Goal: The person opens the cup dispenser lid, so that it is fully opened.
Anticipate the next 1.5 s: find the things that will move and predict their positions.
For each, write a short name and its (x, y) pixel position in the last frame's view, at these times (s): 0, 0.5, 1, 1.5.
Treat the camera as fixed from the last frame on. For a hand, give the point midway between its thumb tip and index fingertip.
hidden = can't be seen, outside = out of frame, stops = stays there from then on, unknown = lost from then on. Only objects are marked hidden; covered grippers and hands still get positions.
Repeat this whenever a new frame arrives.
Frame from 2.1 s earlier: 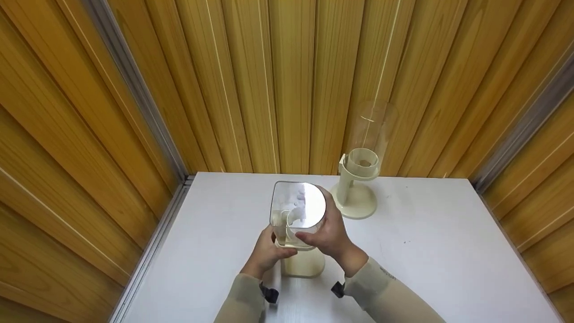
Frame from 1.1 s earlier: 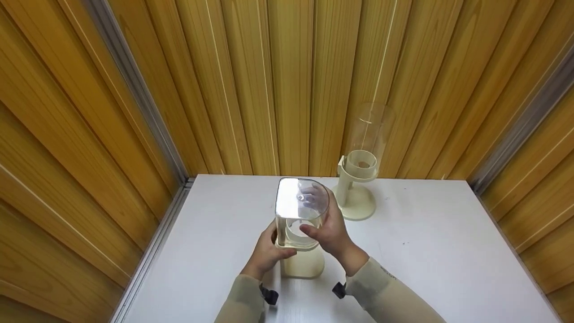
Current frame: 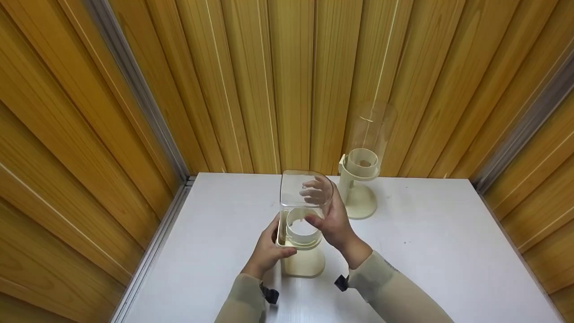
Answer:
clear D-shaped dispenser lid: (305, 199) (309, 192) (317, 184) (335, 179)
right hand: (312, 196) (316, 189) (329, 179) (343, 172)

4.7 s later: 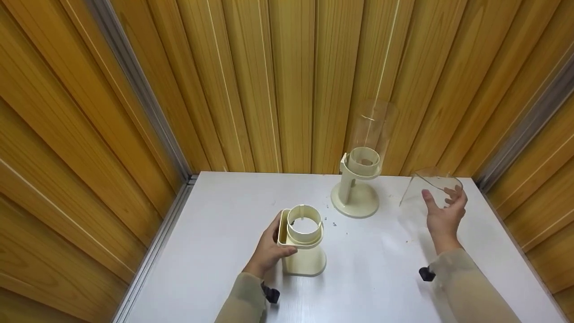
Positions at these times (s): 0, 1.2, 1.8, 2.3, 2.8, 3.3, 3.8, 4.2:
clear D-shaped dispenser lid: (429, 199) (454, 203) (458, 205) (457, 206) (455, 205) (462, 203) stops
left hand: (297, 230) (296, 231) (296, 231) (296, 230) (297, 232) (295, 229) (292, 224) (286, 214)
right hand: (447, 190) (472, 196) (474, 200) (473, 203) (473, 203) (453, 183) (433, 181) (432, 176)

